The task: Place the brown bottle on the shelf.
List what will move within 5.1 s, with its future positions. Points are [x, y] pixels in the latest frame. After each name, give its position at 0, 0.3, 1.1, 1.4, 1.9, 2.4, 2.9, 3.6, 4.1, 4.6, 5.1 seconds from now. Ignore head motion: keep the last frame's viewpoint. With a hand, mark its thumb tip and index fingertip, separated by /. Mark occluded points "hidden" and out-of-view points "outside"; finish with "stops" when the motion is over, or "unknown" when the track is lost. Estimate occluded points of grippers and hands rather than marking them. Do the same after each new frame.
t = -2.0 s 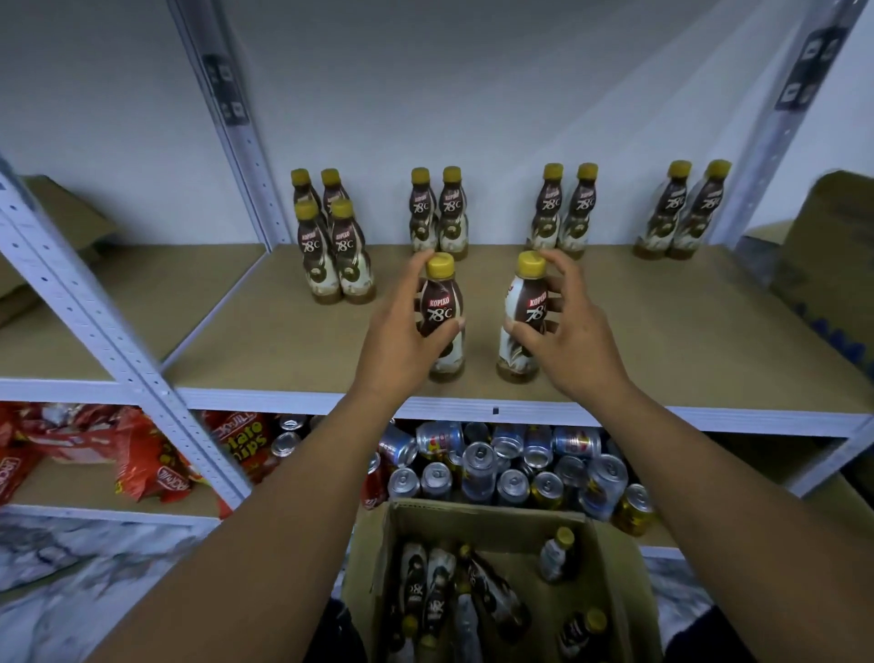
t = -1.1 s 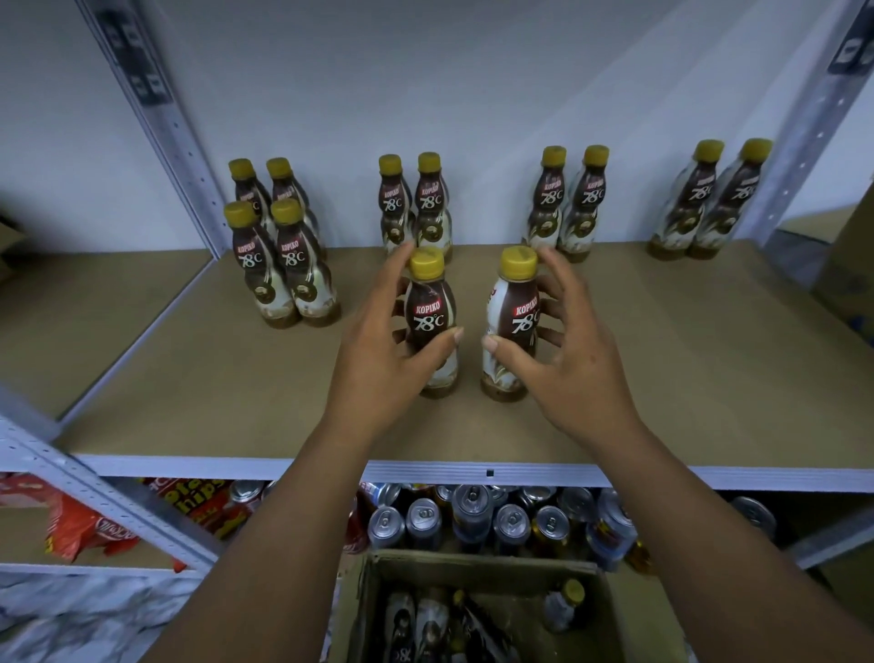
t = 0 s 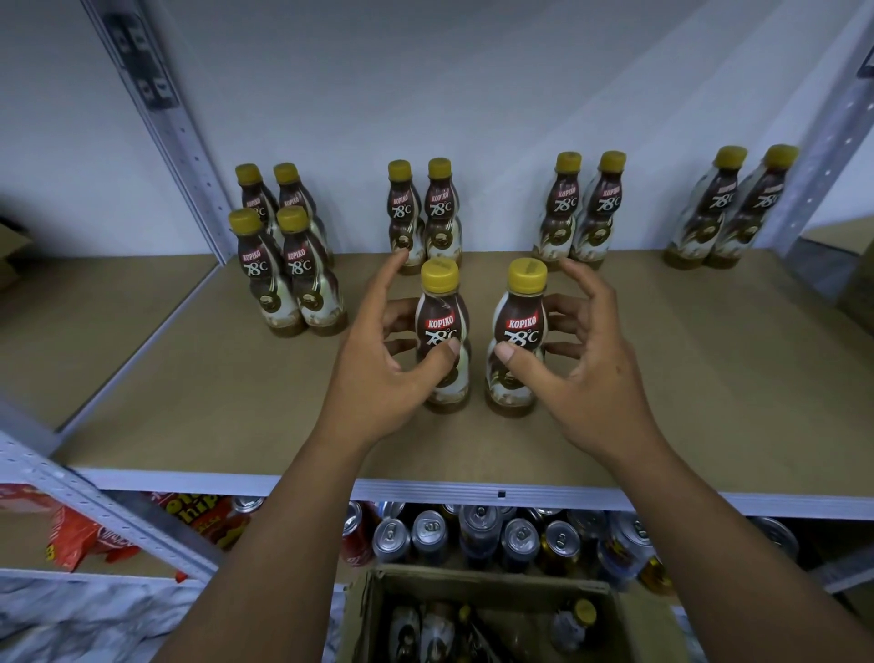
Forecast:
brown coffee bottle with yellow cap: [442, 335] [444, 335] [454, 336] [452, 337] [456, 330] [447, 295] [443, 271] stops
brown coffee bottle with yellow cap: [518, 336] [518, 337] [514, 336] [514, 335] [512, 330] [497, 293] [489, 270] stops
left hand: [453, 343]/[403, 255] [455, 341]/[399, 253] [467, 343]/[414, 250] [467, 356]/[447, 248] [464, 345]/[445, 247] [454, 306]/[437, 214] [450, 281]/[437, 193] [450, 280]/[434, 194] [450, 280]/[431, 191] [447, 281]/[426, 195] [451, 283]/[413, 193]
right hand: [499, 351]/[562, 260] [501, 354]/[556, 266] [500, 351]/[546, 266] [498, 366]/[538, 252] [493, 353]/[526, 251] [480, 309]/[505, 219] [473, 281]/[498, 196] [474, 279]/[502, 192] [475, 280]/[503, 192] [473, 284]/[499, 193] [473, 294]/[515, 195]

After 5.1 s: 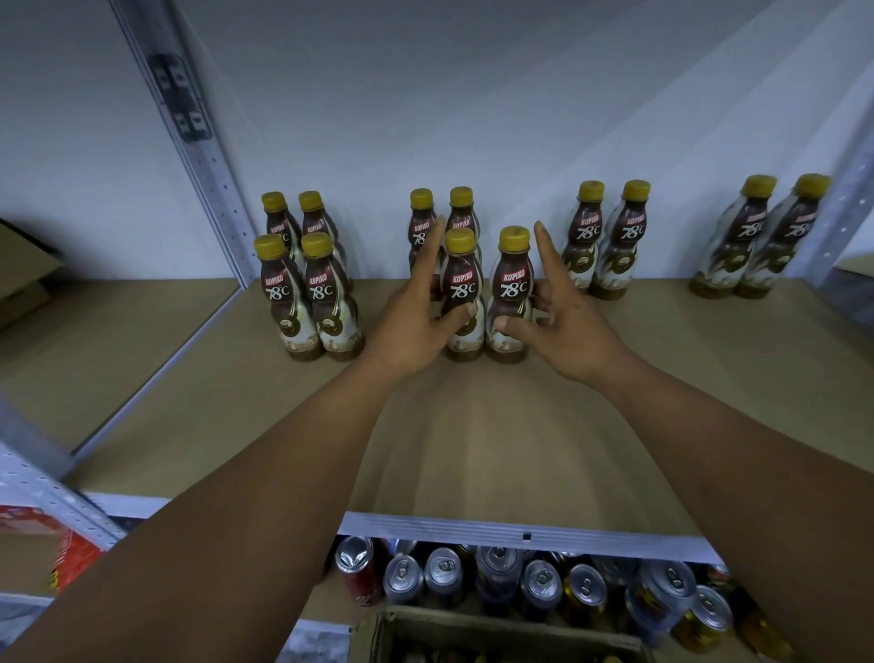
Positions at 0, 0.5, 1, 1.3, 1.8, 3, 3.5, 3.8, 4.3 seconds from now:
brown coffee bottle with yellow cap: outside outside outside outside outside outside [431, 641] [448, 643] [451, 647]
left hand: [473, 310]/[436, 220] [462, 388]/[420, 333] [474, 584]/[454, 510] outside/[424, 604] outside/[415, 660] outside/[413, 649] [465, 658]/[434, 625] [482, 661]/[449, 628] [479, 660]/[460, 626]
right hand: [495, 321]/[539, 222] [534, 395]/[555, 360] [582, 601]/[594, 540] outside/[636, 645] outside/[616, 646] outside/[597, 641] outside/[561, 643] outside/[553, 651] outside/[563, 649]

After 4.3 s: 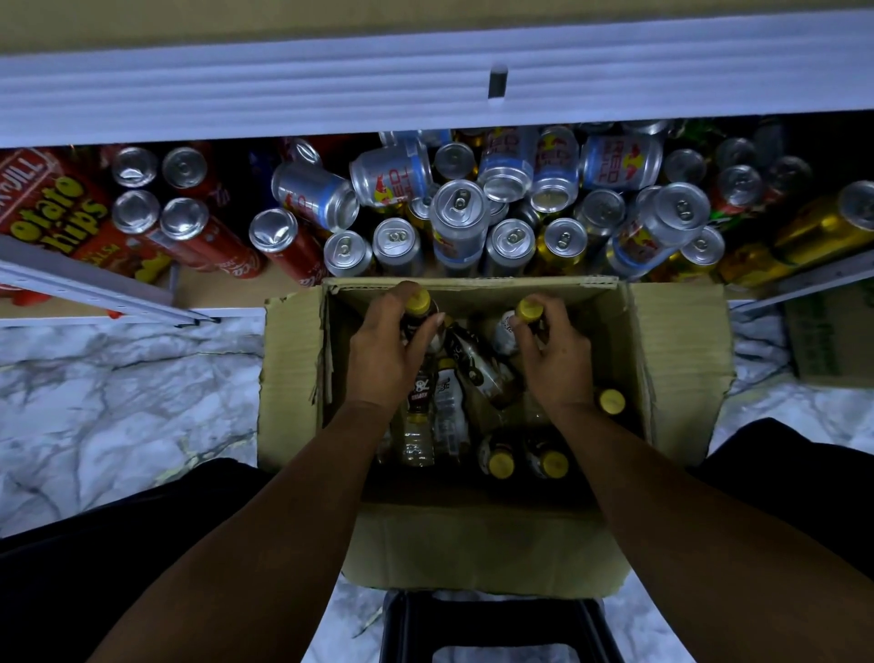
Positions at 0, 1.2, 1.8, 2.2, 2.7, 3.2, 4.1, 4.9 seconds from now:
brown coffee bottle with yellow cap: [417, 314] [428, 316] [368, 297] [325, 225] outside outside outside outside
brown coffee bottle with yellow cap: [519, 325] [525, 317] [610, 317] [682, 213] outside outside outside outside
left hand: [438, 317]/[415, 290] [436, 319]/[413, 260] [270, 438]/[136, 219] unknown
right hand: [517, 321]/[530, 300] [530, 321]/[566, 256] unknown

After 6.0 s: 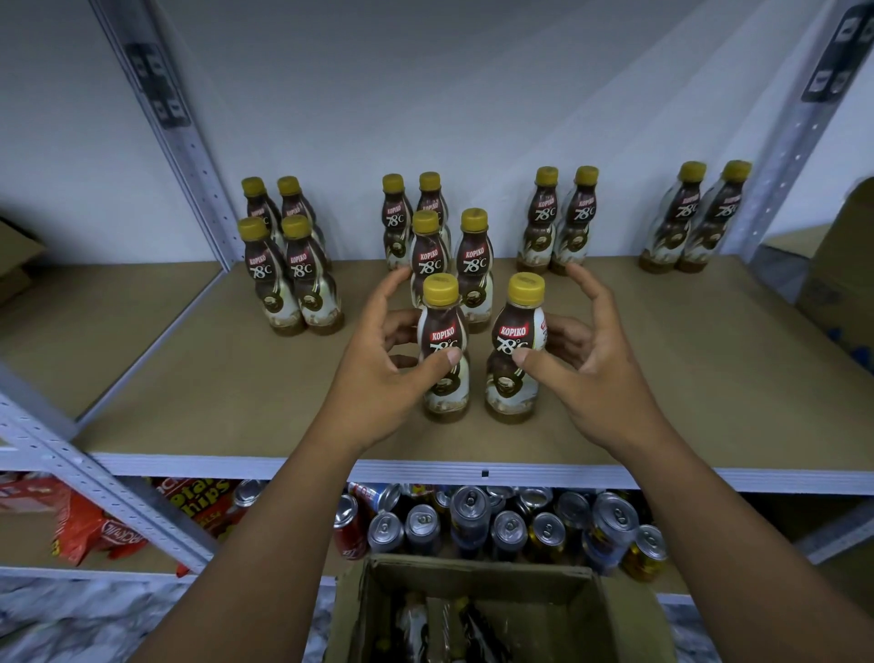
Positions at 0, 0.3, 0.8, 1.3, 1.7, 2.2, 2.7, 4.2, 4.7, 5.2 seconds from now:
brown coffee bottle with yellow cap: [442, 347] [443, 347] [444, 347] [445, 347] [444, 346] [446, 346] [454, 346] [572, 304] [576, 279] [574, 273]
brown coffee bottle with yellow cap: [516, 347] [517, 347] [520, 347] [522, 344] [520, 342] [517, 344] [510, 346] [621, 307] [620, 282] [614, 274]
left hand: [453, 354]/[407, 269] [455, 353]/[407, 268] [452, 352]/[407, 270] [451, 352]/[411, 271] [450, 352]/[409, 271] [451, 352]/[410, 273] [458, 353]/[419, 273] [601, 308]/[605, 221] [605, 284]/[608, 202] [604, 277]/[606, 198]
right hand: [508, 356]/[559, 265] [495, 360]/[551, 271] [504, 353]/[565, 260] [497, 356]/[554, 269] [499, 352]/[556, 267] [506, 353]/[540, 281] [496, 357]/[532, 281] [629, 316]/[662, 229] [630, 289]/[659, 209] [628, 280]/[653, 203]

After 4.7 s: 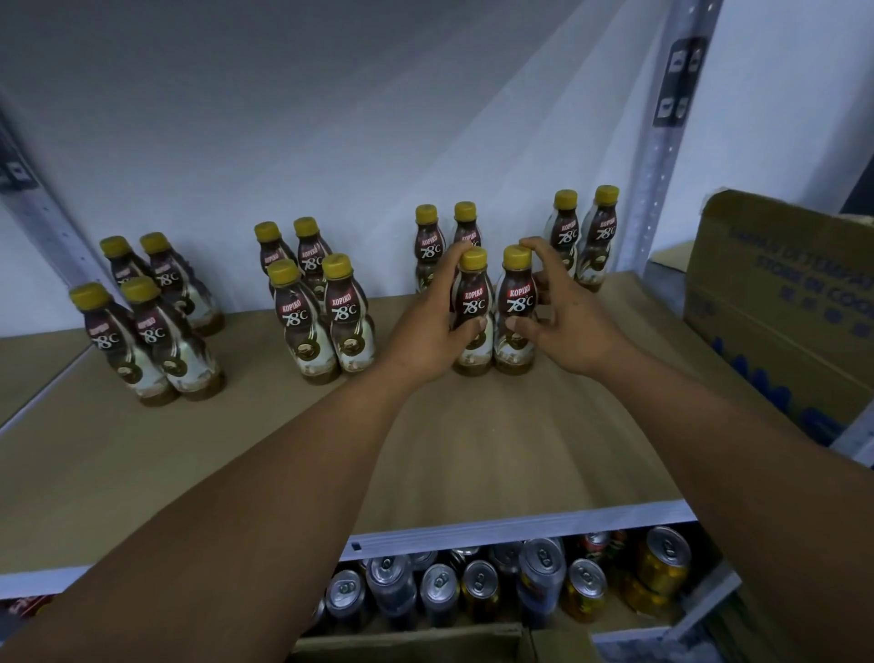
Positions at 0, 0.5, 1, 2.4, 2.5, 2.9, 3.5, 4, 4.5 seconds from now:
brown coffee bottle with yellow cap: [472, 312] [472, 305] [472, 304] [474, 293] stops
brown coffee bottle with yellow cap: [516, 310] [513, 302] [514, 301] [516, 292] stops
left hand: [480, 319]/[467, 237] [482, 312]/[466, 233] [482, 311]/[465, 233] [457, 446]/[441, 417] [448, 477]/[434, 453] outside outside outside outside
right hand: [507, 322]/[519, 240] [508, 312]/[518, 234] [505, 312]/[517, 232] [514, 444]/[522, 410] [511, 472]/[519, 442] outside outside outside outside/[460, 647]

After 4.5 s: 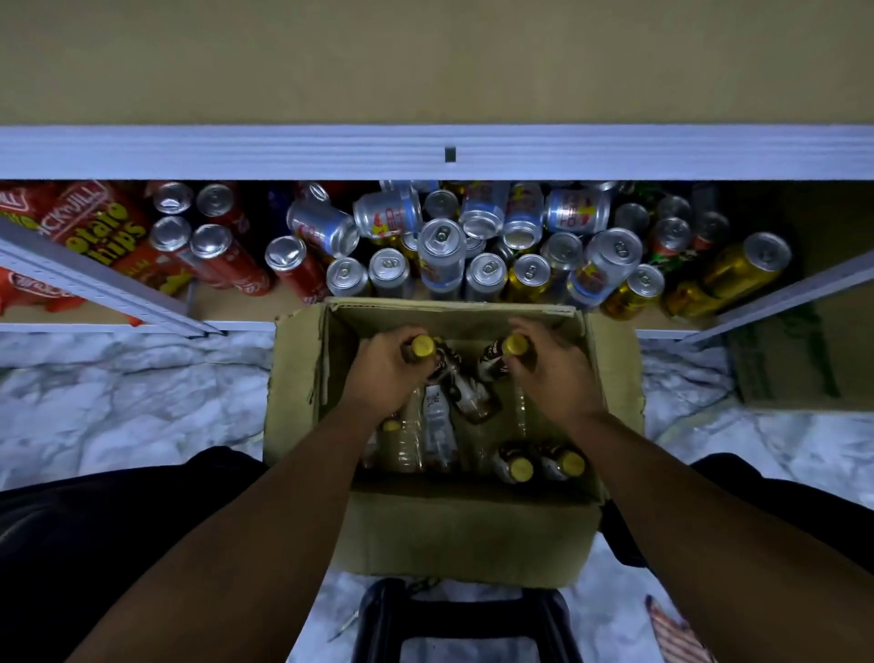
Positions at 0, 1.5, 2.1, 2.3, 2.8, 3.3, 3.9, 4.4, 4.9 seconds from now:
brown coffee bottle with yellow cap: [426, 355] [326, 625] hidden hidden hidden hidden hidden hidden hidden
brown coffee bottle with yellow cap: [503, 355] [565, 339] [692, 115] outside outside outside outside outside outside
left hand: [436, 359]/[428, 338] [402, 358]/[355, 252] unknown
right hand: [508, 356]/[511, 317] [617, 331]/[628, 282] unknown

